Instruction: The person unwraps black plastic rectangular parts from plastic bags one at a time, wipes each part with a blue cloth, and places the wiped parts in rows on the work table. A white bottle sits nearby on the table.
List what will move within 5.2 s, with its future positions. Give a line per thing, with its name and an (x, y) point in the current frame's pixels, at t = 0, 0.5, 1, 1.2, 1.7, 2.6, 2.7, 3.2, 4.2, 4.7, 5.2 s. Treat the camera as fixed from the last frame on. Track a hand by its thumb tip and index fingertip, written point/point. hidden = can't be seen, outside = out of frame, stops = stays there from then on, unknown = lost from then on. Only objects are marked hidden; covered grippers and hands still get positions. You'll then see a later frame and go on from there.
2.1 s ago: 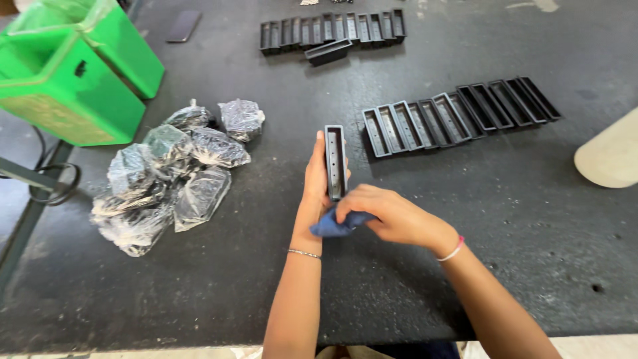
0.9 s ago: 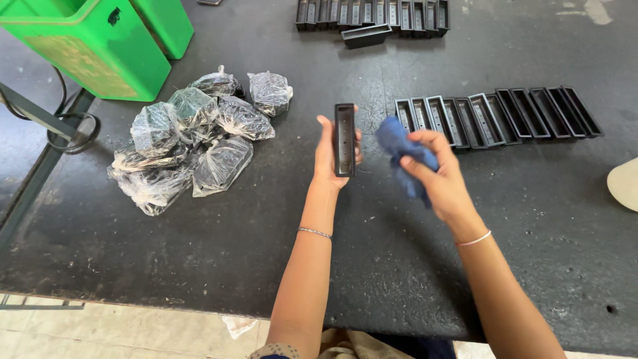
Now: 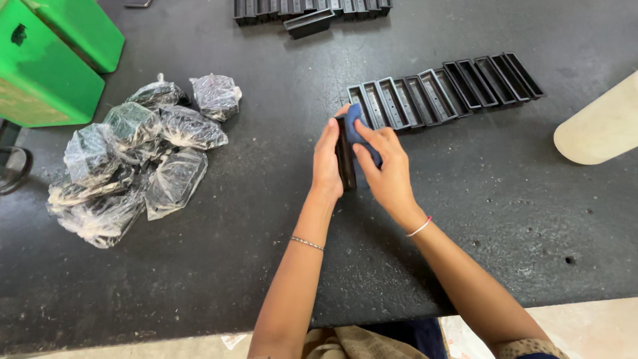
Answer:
blue cloth: (360, 135) (359, 165) (376, 143) (384, 134) (383, 127) (355, 145) (365, 133) (468, 92) (479, 115) (469, 115) (464, 116)
black rectangular plastic part: (345, 155) (286, 137) (318, 135) (316, 132) (334, 134) (269, 115) (277, 116) (291, 119) (318, 34) (336, 37) (421, 9)
black rectangular plastic part: (309, 23) (309, 23) (309, 23) (309, 23) (309, 23) (309, 23) (309, 23) (309, 23) (309, 23) (330, 28) (407, 11)
left hand: (330, 122)/(347, 109) (259, 119)/(267, 101) (295, 118)/(304, 107) (305, 112)/(322, 111) (318, 115)/(338, 110) (256, 115)/(249, 99) (281, 115)/(264, 98) (287, 146)/(284, 126) (302, 55)/(299, 44) (313, 63)/(313, 51) (402, 33)/(400, 28)
right hand: (357, 148)/(358, 123) (359, 168)/(348, 150) (376, 141)/(373, 121) (385, 132)/(382, 112) (385, 127)/(387, 105) (360, 155)/(354, 137) (371, 143)/(367, 124) (465, 100)/(477, 81) (479, 117)/(495, 101) (469, 117)/(484, 102) (466, 118)/(479, 105)

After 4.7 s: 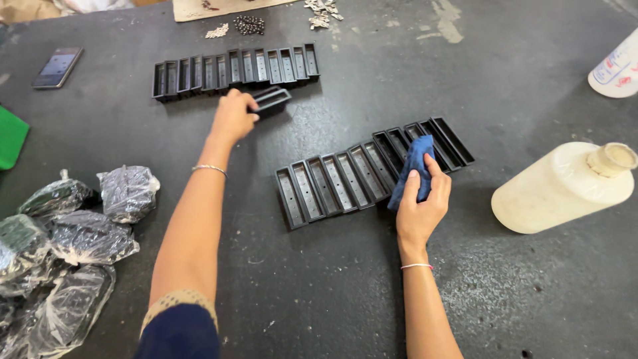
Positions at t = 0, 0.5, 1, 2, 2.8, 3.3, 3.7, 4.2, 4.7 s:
blue cloth: (414, 172) (408, 173) (408, 173) (405, 175) (417, 169) (414, 147) (338, 168) (323, 194) (285, 219)
black rectangular plastic part: (270, 103) (351, 73) (336, 64) stops
black rectangular plastic part: (263, 95) (339, 73) (324, 66) stops
black rectangular plastic part: (290, 198) (290, 198) (290, 198) (290, 198) (290, 198) (291, 191) (244, 238) (295, 247) (285, 240)
left hand: (259, 119)/(257, 107) (344, 83)/(343, 79) (356, 91)/(340, 63) (330, 68)/(327, 58) (327, 75)/(321, 55) (289, 174)/(279, 182) (248, 186)/(259, 186) (311, 195)/(324, 185) (303, 195)/(316, 184)
right hand: (414, 173)/(426, 158) (410, 175)/(422, 161) (409, 175)/(419, 161) (406, 179)/(417, 164) (417, 173)/(429, 158) (416, 151)/(427, 136) (343, 171)/(347, 152) (333, 210)/(322, 190) (313, 234)/(293, 227)

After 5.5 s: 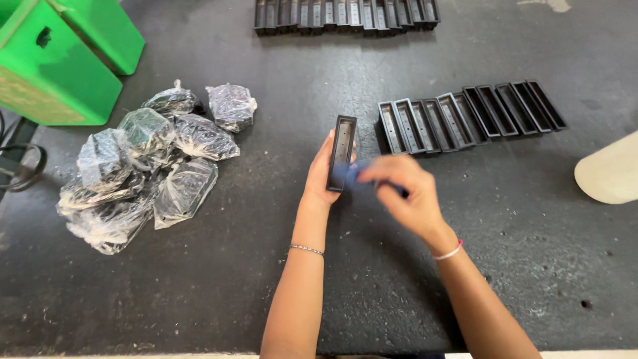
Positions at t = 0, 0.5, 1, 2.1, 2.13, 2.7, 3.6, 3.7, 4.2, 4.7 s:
blue cloth: (357, 175) (335, 167) (400, 135) (345, 210) (352, 210) (372, 154) (368, 174) (373, 180) (410, 143) (391, 149)
black rectangular plastic part: (341, 153) (349, 161) (377, 170) (357, 163) (354, 163) (368, 186) (362, 182) (355, 176) (353, 166) (390, 171)
left hand: (333, 132)/(349, 130) (337, 138)/(350, 136) (359, 140)/(371, 133) (339, 133)/(350, 129) (338, 134)/(349, 130) (357, 147)/(370, 150) (346, 149)/(357, 147) (335, 143)/(348, 142) (330, 132)/(347, 142) (359, 140)/(372, 136)
right hand: (382, 187)/(368, 175) (366, 185)/(349, 174) (404, 153)/(401, 136) (386, 202)/(360, 205) (392, 201)/(365, 204) (414, 164)/(390, 155) (406, 179)/(382, 174) (410, 180)/(386, 174) (413, 146)/(415, 126) (390, 154)/(397, 134)

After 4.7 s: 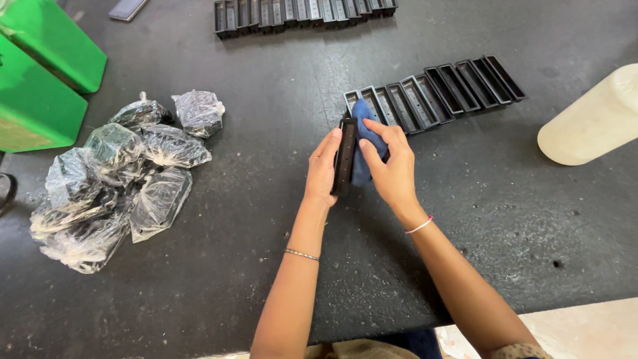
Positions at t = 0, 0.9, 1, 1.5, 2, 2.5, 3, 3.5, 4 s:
blue cloth: (365, 138) (355, 162) (357, 159) (341, 149) (362, 150) (374, 141) (358, 130) (271, 123) (303, 93)
black rectangular plastic part: (345, 157) (292, 142) (296, 142) (326, 155) (302, 143) (306, 145) (339, 140) (321, 131) (300, 121)
left hand: (334, 133)/(347, 127) (267, 126)/(290, 121) (272, 124)/(298, 120) (314, 129)/(330, 131) (277, 126)/(299, 118) (287, 129)/(310, 126) (314, 125)/(337, 121) (311, 113)/(331, 116) (281, 122)/(305, 116)
right hand: (364, 143)/(368, 122) (356, 164)/(349, 146) (358, 159)/(352, 141) (345, 168)/(337, 150) (364, 151)/(359, 132) (378, 141)/(377, 120) (361, 136)/(361, 115) (270, 156)/(271, 138) (312, 139)/(308, 111)

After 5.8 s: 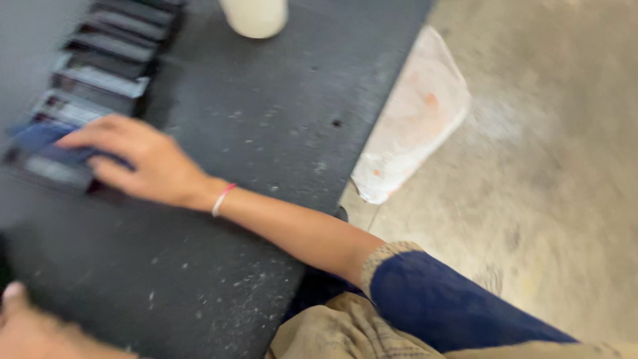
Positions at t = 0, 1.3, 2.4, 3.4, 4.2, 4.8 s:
blue cloth: (50, 142) (134, 65) (101, 244) (129, 223) (143, 176) (158, 188)
black rectangular plastic part: (48, 170) (53, 192) (82, 248) (28, 278) (8, 303) (46, 274)
left hand: (33, 290)/outside (87, 194)/(98, 205) (97, 201)/(100, 188) (60, 216)/(58, 199) (43, 217)/(70, 182) (86, 180)/(74, 155)
right hand: (97, 166)/(68, 143) (151, 91)/(143, 72) (137, 229)/(105, 234) (148, 211)/(116, 207) (152, 179)/(125, 158) (153, 191)/(135, 181)

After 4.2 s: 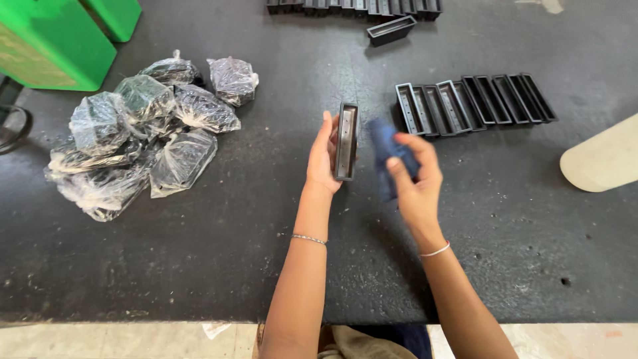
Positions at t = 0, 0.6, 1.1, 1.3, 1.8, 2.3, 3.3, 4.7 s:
blue cloth: (391, 157) (386, 170) (380, 175) (391, 168) (406, 155) (345, 175) (349, 151) (455, 128)
black rectangular plastic part: (346, 142) (369, 151) (326, 128) (332, 129) (347, 132) (348, 131) (332, 128) (322, 83)
left hand: (327, 116)/(349, 117) (361, 125)/(370, 111) (310, 108)/(318, 91) (316, 110)/(325, 96) (331, 106)/(353, 107) (332, 111)/(353, 113) (314, 106)/(317, 92) (320, 73)/(307, 59)
right hand: (391, 163)/(399, 141) (382, 168)/(384, 154) (378, 174)/(376, 160) (389, 166)/(391, 151) (406, 153)/(411, 137) (365, 180)/(353, 174) (352, 166)/(347, 149) (455, 128)/(466, 111)

